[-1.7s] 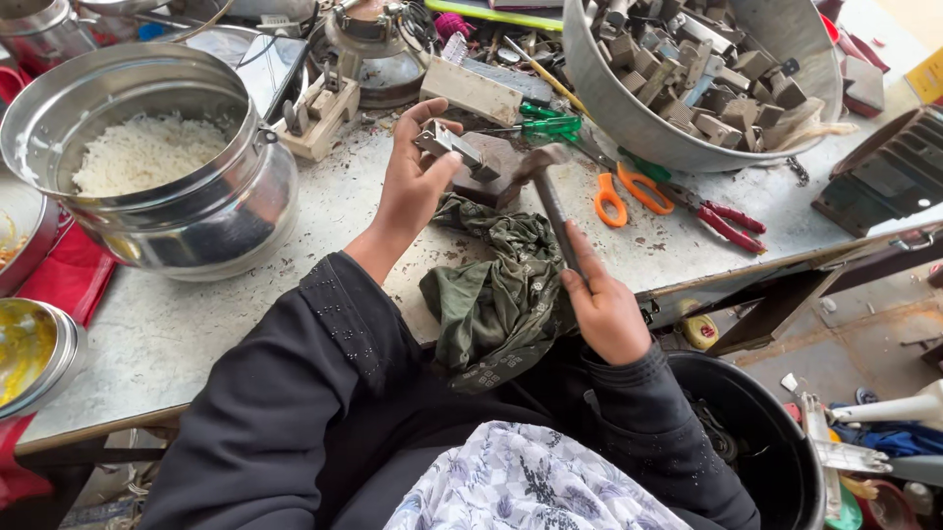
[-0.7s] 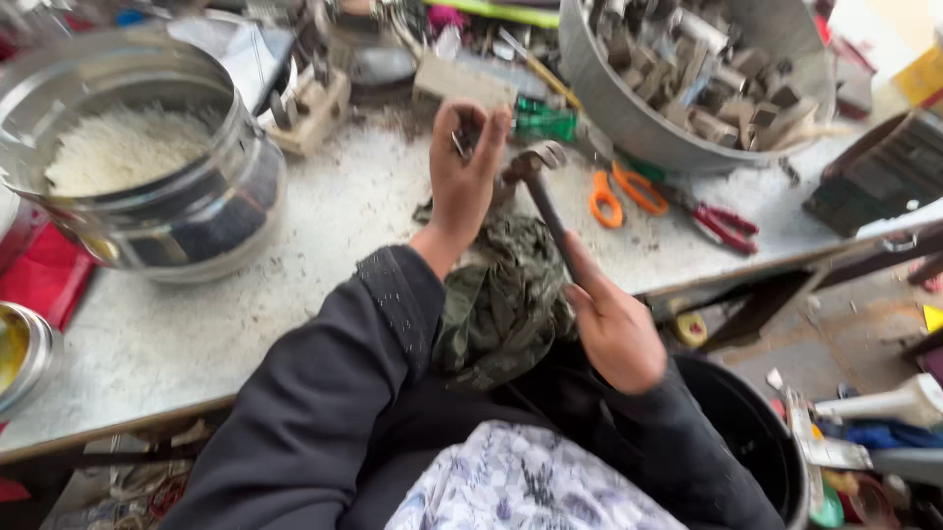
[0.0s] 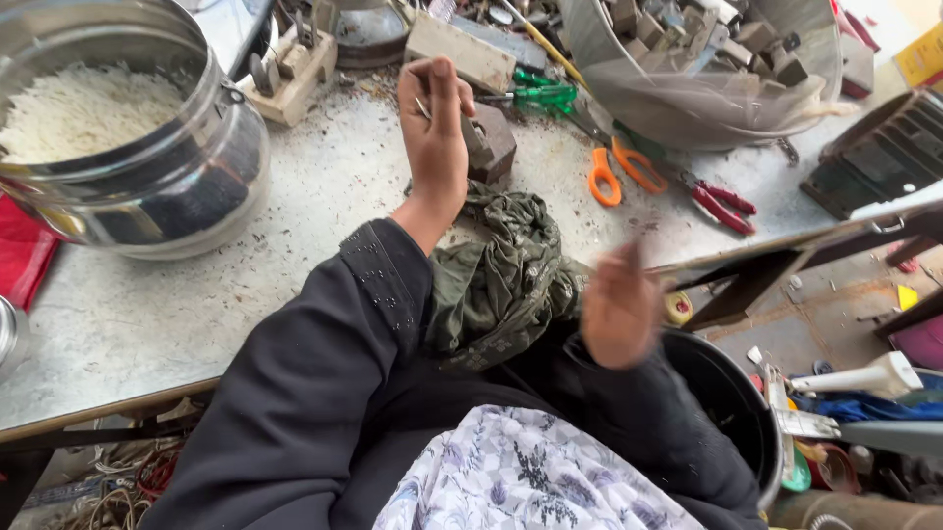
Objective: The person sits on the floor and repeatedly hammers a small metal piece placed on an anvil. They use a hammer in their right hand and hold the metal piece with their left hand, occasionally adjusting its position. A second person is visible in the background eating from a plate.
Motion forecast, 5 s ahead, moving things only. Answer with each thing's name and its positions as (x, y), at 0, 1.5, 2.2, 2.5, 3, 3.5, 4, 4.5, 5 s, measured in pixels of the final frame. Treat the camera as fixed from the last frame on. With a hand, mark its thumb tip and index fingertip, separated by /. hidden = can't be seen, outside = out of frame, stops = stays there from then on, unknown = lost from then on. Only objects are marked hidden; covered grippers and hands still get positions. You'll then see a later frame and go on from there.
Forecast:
claw hammer: (637, 206) (566, 161) (574, 173) (573, 180) (572, 179) (577, 158) (575, 172) (576, 181) (562, 195)
small metal piece: (466, 130) (450, 109) (424, 102) (457, 121) (455, 112) (447, 93) (460, 116) (450, 94) (420, 95)
left hand: (440, 74)/(449, 84) (438, 52)/(429, 58) (451, 74)/(446, 67) (461, 71)/(458, 73) (459, 74)/(459, 79) (441, 55)/(443, 59) (460, 76)/(466, 83) (468, 82)/(470, 67) (441, 87)/(438, 77)
right hand: (578, 270)/(581, 218) (570, 225)/(592, 168) (576, 233)/(593, 183) (573, 242)/(585, 192) (573, 243)/(588, 196) (577, 228)/(592, 177) (576, 238)/(592, 187) (572, 244)/(587, 192) (557, 246)/(568, 191)

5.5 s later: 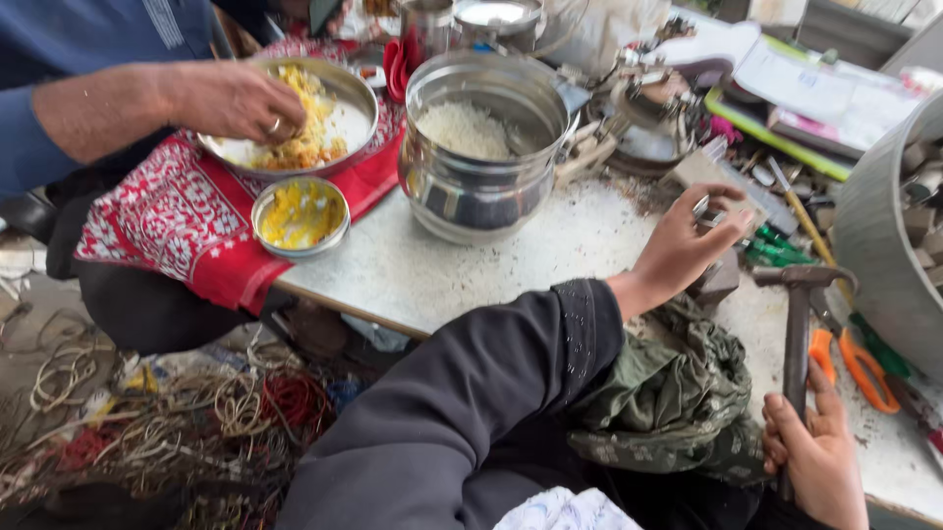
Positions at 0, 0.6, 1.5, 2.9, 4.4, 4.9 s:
claw hammer: (796, 353) (810, 359) (816, 359) (810, 365) (815, 361) (822, 358)
small metal piece: (709, 218) (721, 219) (725, 223) (726, 227) (702, 250) (707, 234)
left hand: (744, 223)/(738, 199) (760, 232)/(749, 189) (761, 232)/(741, 180) (764, 230)/(752, 221) (724, 209)/(722, 183) (730, 197)/(730, 178)
right hand: (775, 403)/(805, 362) (786, 403)/(822, 366) (793, 407)/(828, 374) (786, 407)/(818, 367) (786, 412)/(823, 370) (790, 407)/(830, 365)

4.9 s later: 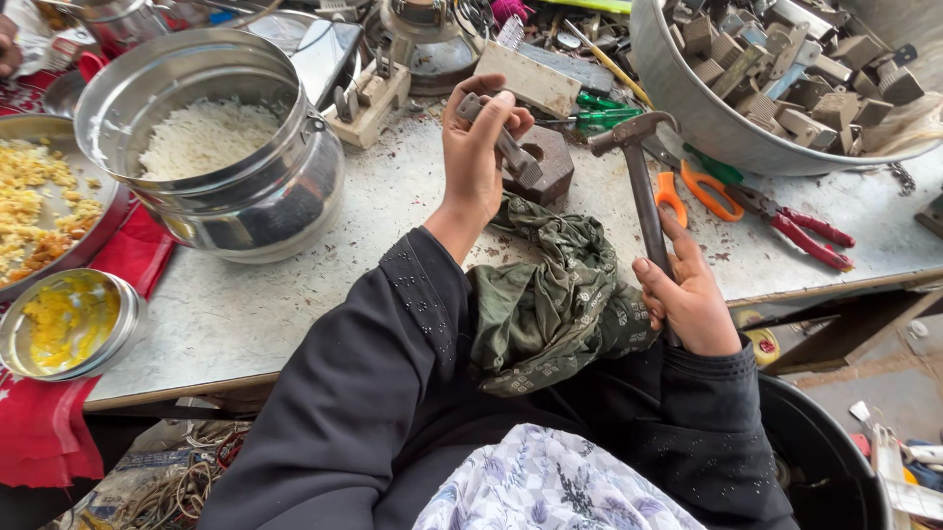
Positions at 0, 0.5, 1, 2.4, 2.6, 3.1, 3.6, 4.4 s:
claw hammer: (647, 211) (644, 203) (584, 190) (722, 155) (582, 176) (622, 212) (609, 203) (646, 191)
small metal piece: (504, 141) (498, 140) (488, 143) (502, 129) (512, 113) (503, 139) (513, 138) (512, 168)
left hand: (504, 96)/(498, 78) (490, 97)/(489, 88) (472, 89)/(471, 106) (486, 91)/(495, 86) (494, 81)/(500, 72) (461, 75)/(488, 77) (513, 94)/(492, 62) (524, 185)/(481, 155)
right hand: (637, 267)/(658, 212) (641, 271)/(671, 206) (604, 266)/(609, 205) (657, 247)/(679, 178) (598, 251)/(605, 188) (625, 262)/(638, 208) (621, 271)/(626, 219) (649, 275)/(668, 213)

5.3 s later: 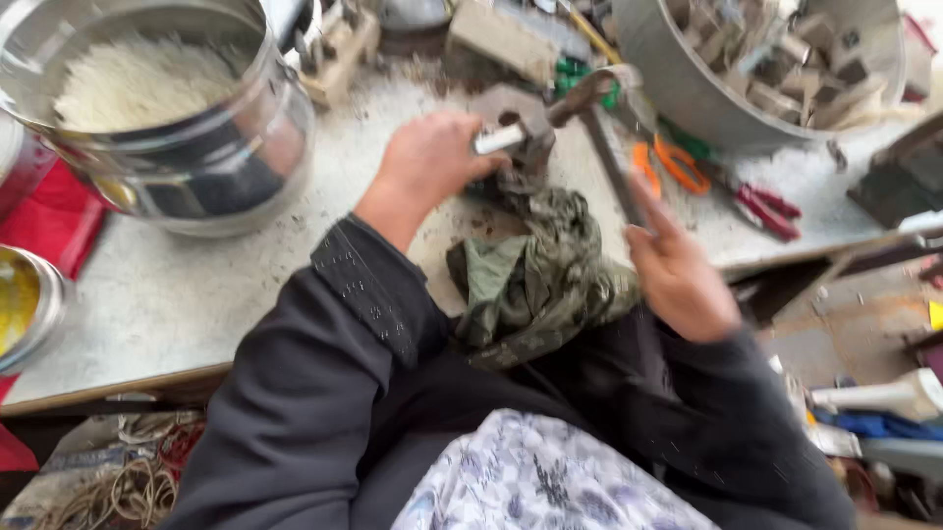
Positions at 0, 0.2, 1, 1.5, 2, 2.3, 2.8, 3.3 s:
claw hammer: (613, 166) (850, 166) (616, 202) (583, 160) (577, 150) (807, 143) (606, 191) (619, 179)
small metal piece: (498, 140) (496, 143) (493, 137) (494, 120) (487, 113) (489, 123) (489, 134) (487, 138)
left hand: (511, 157)/(471, 138) (509, 168)/(466, 147) (498, 152)/(474, 127) (494, 144)/(470, 116) (491, 137)/(469, 110) (490, 137)/(467, 112) (481, 135)/(483, 116) (488, 146)/(482, 121)
right hand: (631, 244)/(633, 191) (654, 225)/(687, 150) (614, 266)/(628, 212) (606, 235)/(620, 195) (598, 222)/(612, 175) (658, 227)/(686, 172) (603, 252)/(626, 198) (626, 260)/(646, 203)

